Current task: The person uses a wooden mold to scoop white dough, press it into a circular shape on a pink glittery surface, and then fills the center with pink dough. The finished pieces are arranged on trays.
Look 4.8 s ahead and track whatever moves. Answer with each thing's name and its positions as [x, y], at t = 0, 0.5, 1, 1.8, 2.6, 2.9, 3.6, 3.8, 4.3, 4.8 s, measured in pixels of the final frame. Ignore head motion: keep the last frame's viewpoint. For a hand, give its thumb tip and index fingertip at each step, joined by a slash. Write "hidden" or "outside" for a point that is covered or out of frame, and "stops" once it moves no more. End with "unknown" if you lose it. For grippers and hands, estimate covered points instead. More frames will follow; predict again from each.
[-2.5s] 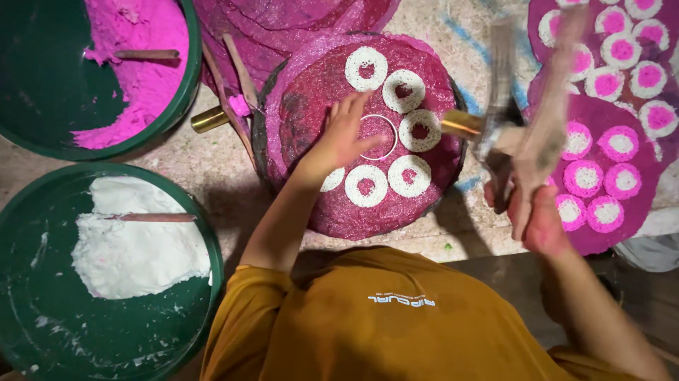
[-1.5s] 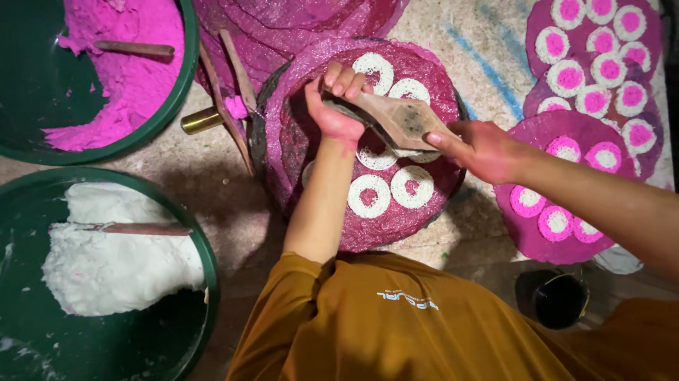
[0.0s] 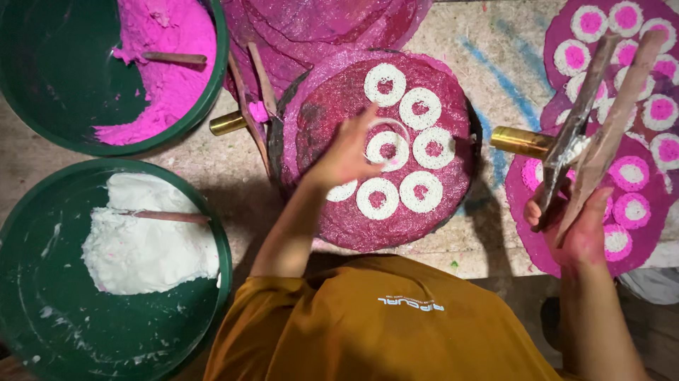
wooden press with brass nozzle for white dough: [578, 143] [543, 143] [366, 129] [341, 114] [421, 91] [462, 116] [543, 151] [433, 230] outside outside
thin white ring mold: [386, 144] [349, 137] [344, 140] [336, 145] [345, 141] [349, 140] [347, 94] [332, 75] stops
left hand: [382, 169]/[370, 99] [352, 144]/[332, 96] [280, 74]/[300, 83] [264, 71]/[277, 87] [356, 141]/[319, 100] [361, 164]/[331, 106] [378, 130]/[362, 41] [411, 235]/[421, 189] outside outside
right hand: [618, 189]/[549, 187] [584, 177]/[523, 174] [402, 128]/[411, 154] [364, 117]/[382, 122] [462, 103]/[460, 131] [503, 147]/[462, 155] [560, 203]/[525, 196] [469, 265]/[478, 229] outside [171, 360]/[146, 365]

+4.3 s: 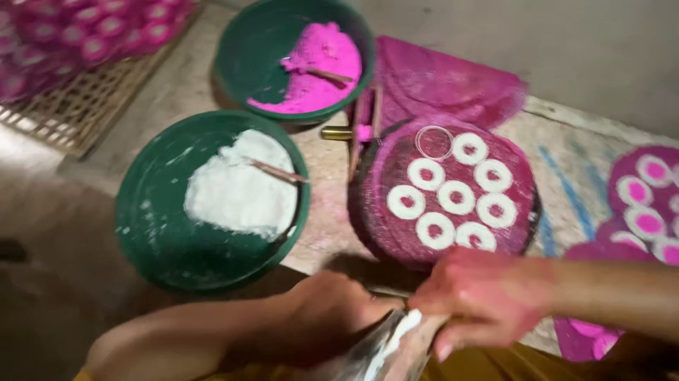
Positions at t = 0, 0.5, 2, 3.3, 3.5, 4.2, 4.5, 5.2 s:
wooden press with brass nozzle for white dough: [395, 344] [182, 300] [116, 172] [177, 205] [172, 195] [194, 176] [194, 170] [194, 209]
wooden spatula for white dough: [276, 171] [276, 171] [218, 132] [265, 205] [264, 218] [276, 170] [272, 194] [237, 203]
left hand: [371, 336]/[385, 322] [117, 295]/[173, 270] [142, 186]/[146, 172] [187, 190]/[127, 173] [186, 181]/[120, 165] [208, 179]/[189, 161] [207, 173]/[174, 145] [219, 222]/[210, 199]
right hand: [437, 360]/[425, 331] [283, 219]/[276, 207] [213, 138]/[183, 120] [260, 213]/[245, 197] [262, 228]/[245, 211] [292, 194]/[281, 177] [284, 211]/[268, 196] [241, 201]/[211, 200]

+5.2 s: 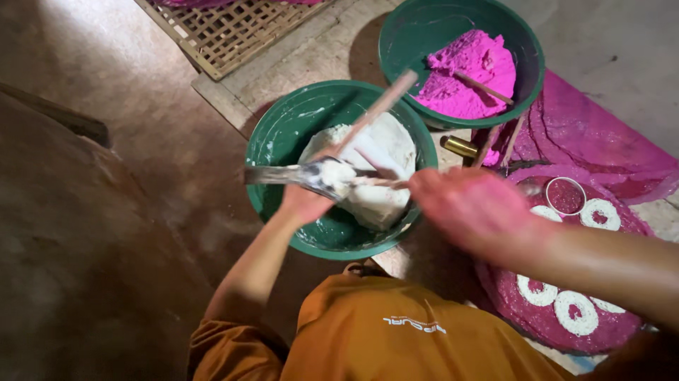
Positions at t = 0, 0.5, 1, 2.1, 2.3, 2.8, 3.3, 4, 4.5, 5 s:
wooden press with brass nozzle for white dough: [329, 169] [326, 169] [313, 145] [379, 176] [467, 215] [499, 309] [646, 338] [672, 344] [544, 263] [540, 228]
thin white ring mold: [565, 196] [565, 196] [565, 196] [565, 196] [565, 196] [565, 196] [575, 207] [508, 234] stops
wooden spatula for white dough: [382, 183] [385, 188] [383, 188] [377, 165] stops
round tray lined with pink glittery mesh: [568, 257] [568, 257] [568, 257] [568, 257] [568, 257] [568, 257] [568, 257] [549, 264] [539, 270] [539, 270]
left hand: [347, 192]/[345, 166] [339, 177]/[330, 148] [342, 152]/[305, 104] [377, 211]/[393, 198] [435, 258]/[453, 226] [516, 333]/[548, 325] [570, 212]/[580, 202] [484, 209]/[496, 191] [513, 168]/[553, 175] [506, 142]/[516, 154]
right hand: [441, 194]/[418, 183] [428, 207]/[410, 195] [403, 204]/[391, 182] [450, 159]/[467, 101] [585, 195]/[599, 118] [554, 346]/[575, 318] outside/[611, 360] [625, 379]/[626, 353] [612, 305]/[553, 310] [589, 247]/[569, 287]

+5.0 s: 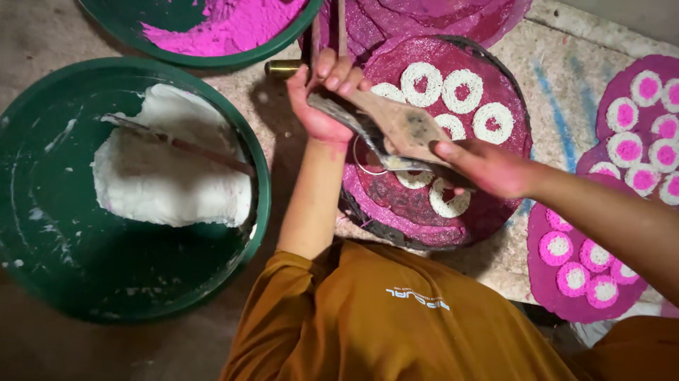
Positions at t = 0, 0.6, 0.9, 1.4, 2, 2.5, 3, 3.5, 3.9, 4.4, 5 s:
wooden press with brass nozzle for white dough: [400, 132] [405, 123] [382, 130] [491, 101] [509, 38] outside outside stops
wooden press with brass nozzle for pink dough: [318, 48] [318, 48] [318, 48] [318, 48] [318, 48] [318, 48] [329, 72] [319, 128] [445, 154] [441, 162] [402, 113]
thin white ring mold: [372, 155] [372, 155] [372, 155] [376, 152] [331, 157] [295, 203] [306, 207] stops
left hand: [302, 67]/[321, 78] [317, 66]/[330, 75] [291, 68]/[308, 79] [386, 131]/[366, 89] [356, 180]/[316, 138] [317, 213]/[282, 180] [324, 107]/[319, 96] [319, 168]/[309, 147] [438, 237]/[415, 185] [336, 59]/[421, 47] [306, 52]/[336, 67]
right hand: [442, 146]/[446, 184] [432, 143]/[441, 152] [414, 150]/[420, 164] [533, 136]/[513, 159] [511, 87]/[500, 93] outside [525, 148]/[539, 132] [554, 186]/[563, 176] [432, 251]/[436, 194] [490, 179]/[449, 205] [437, 131]/[438, 160]

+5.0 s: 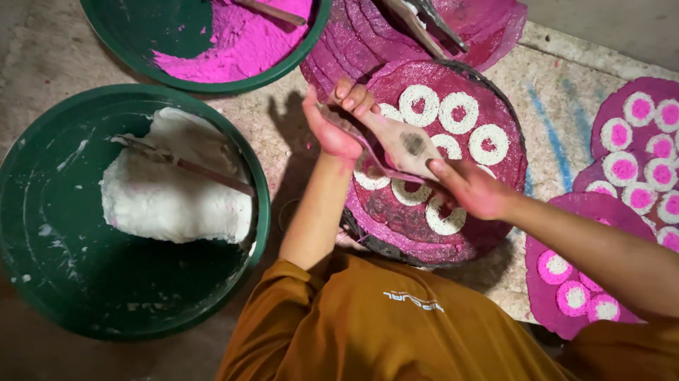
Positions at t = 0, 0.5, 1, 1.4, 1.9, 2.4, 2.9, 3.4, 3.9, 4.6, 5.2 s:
wooden press with brass nozzle for pink dough: [401, 145] [437, 112] [431, 102] [475, 91] [467, 92] [465, 173] [455, 176] [495, 159] [492, 158] outside outside
left hand: [312, 86]/[339, 100] [351, 38]/[374, 52] [354, 30]/[373, 45] [401, 12]/[418, 25] [399, 17]/[413, 36] [394, 103]/[405, 117] [394, 105]/[404, 123] [438, 83]/[446, 100] [433, 59]/[460, 86] outside outside
right hand: [434, 162]/[435, 188] [474, 128]/[464, 163] [457, 122]/[456, 144] [510, 110]/[489, 138] [488, 112]/[486, 112] [493, 187]/[487, 210] [479, 195]/[474, 196] [515, 177]/[512, 183] [512, 174]/[497, 184] outside [298, 201]/[317, 201]

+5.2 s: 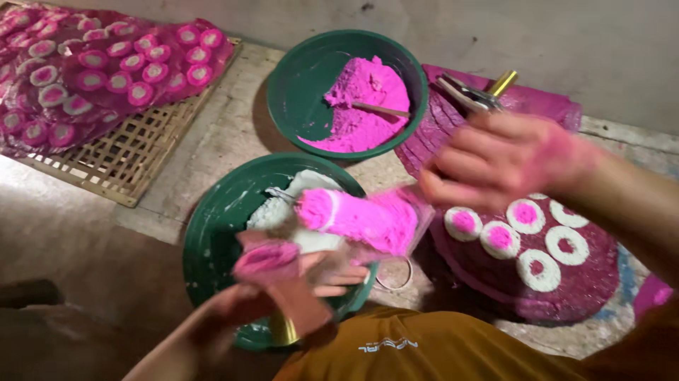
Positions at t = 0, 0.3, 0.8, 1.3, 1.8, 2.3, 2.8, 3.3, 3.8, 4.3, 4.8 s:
wooden press with brass nozzle for pink dough: [318, 254] [285, 125] [288, 85] [295, 92] [291, 88] [325, 155] [299, 197] [296, 198] [287, 195] [285, 196] [249, 161]
wooden spatula for pink dough: [380, 109] [373, 98] [363, 79] [364, 91] [364, 117] [385, 132] [379, 185] [362, 195] [365, 175] [357, 190] [361, 166]
left hand: [333, 328]/[352, 326] [301, 152]/[308, 145] [305, 100]/[294, 86] [312, 105]/[299, 91] [309, 100]/[305, 99] [328, 162]/[324, 135] [308, 196]/[309, 182] [300, 203]/[289, 168] [297, 203]/[289, 192] [300, 191]/[293, 167] [277, 166]/[264, 146]
right hand: [427, 169]/[440, 164] [351, 84]/[347, 44] [376, 86]/[383, 85] [371, 105]/[372, 103] [369, 131]/[357, 125] [411, 132]/[400, 128] [407, 195]/[380, 183] [388, 209]/[356, 183] [409, 192]/[380, 174] [400, 201]/[372, 176] [402, 192]/[382, 173]

